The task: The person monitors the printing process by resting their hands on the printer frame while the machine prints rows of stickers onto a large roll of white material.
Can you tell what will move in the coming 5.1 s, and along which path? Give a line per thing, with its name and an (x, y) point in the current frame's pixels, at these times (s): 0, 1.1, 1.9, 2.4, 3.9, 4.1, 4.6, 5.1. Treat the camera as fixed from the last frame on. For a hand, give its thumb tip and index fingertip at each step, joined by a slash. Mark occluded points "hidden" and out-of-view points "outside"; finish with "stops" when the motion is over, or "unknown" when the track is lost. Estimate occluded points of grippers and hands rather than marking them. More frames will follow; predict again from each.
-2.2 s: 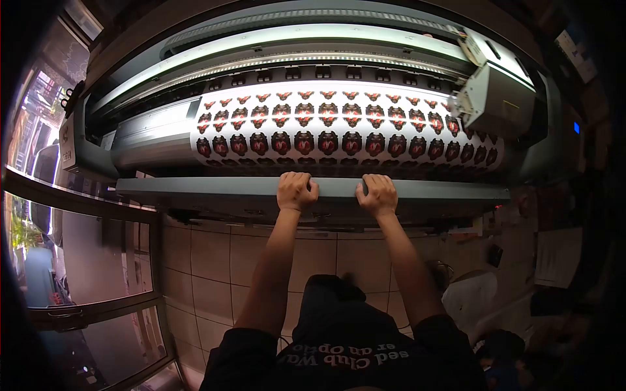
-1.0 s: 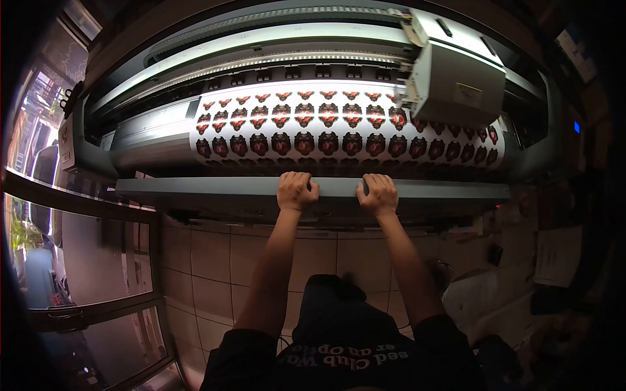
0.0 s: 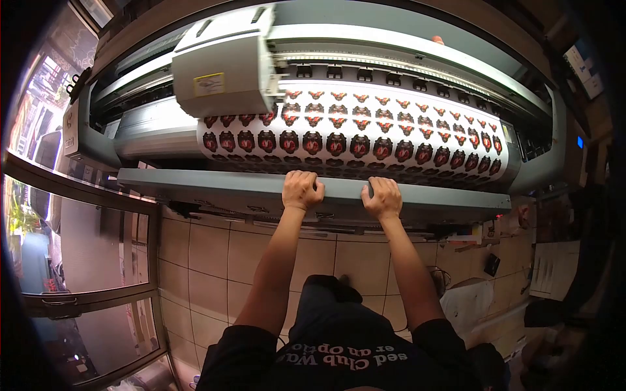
left hand: (318, 181)/(314, 181) (317, 180)/(314, 178) (316, 179)/(314, 179) (316, 179)/(314, 177) (280, 176)/(264, 172) (278, 174)/(265, 173) (278, 175)/(272, 169) (298, 180)/(284, 165)
right hand: (366, 186)/(372, 181) (366, 185)/(372, 179) (401, 190)/(409, 182) (421, 189)/(429, 188) (425, 184)/(430, 187) (425, 184)/(430, 187) (425, 181)/(429, 184) (416, 194)/(427, 179)

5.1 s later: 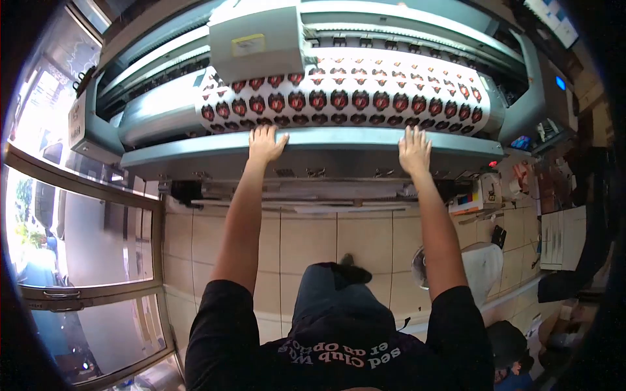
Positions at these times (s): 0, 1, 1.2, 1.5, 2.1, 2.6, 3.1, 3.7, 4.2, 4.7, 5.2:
right hand: (400, 140)/(409, 127) (395, 151)/(408, 134) (396, 147)/(408, 132) (384, 135)/(389, 128) (375, 129)/(378, 128) stops

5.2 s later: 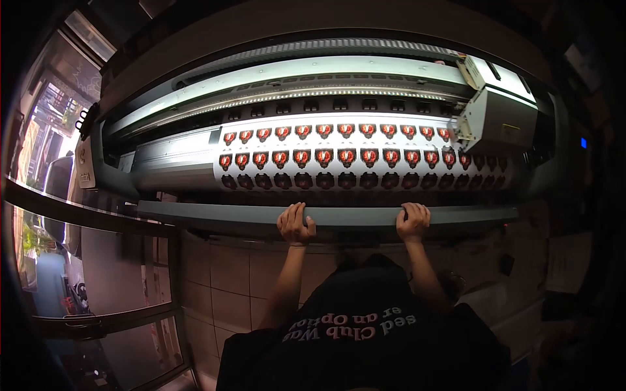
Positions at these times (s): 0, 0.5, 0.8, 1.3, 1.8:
left hand: (309, 217)/(303, 203) (308, 216)/(303, 205) (311, 207)/(302, 205) (308, 203)/(303, 205) (320, 204)/(307, 207)
right hand: (403, 212)/(405, 205) (401, 213)/(405, 206) (408, 212)/(415, 208) (418, 206)/(426, 207) (418, 207)/(425, 207)

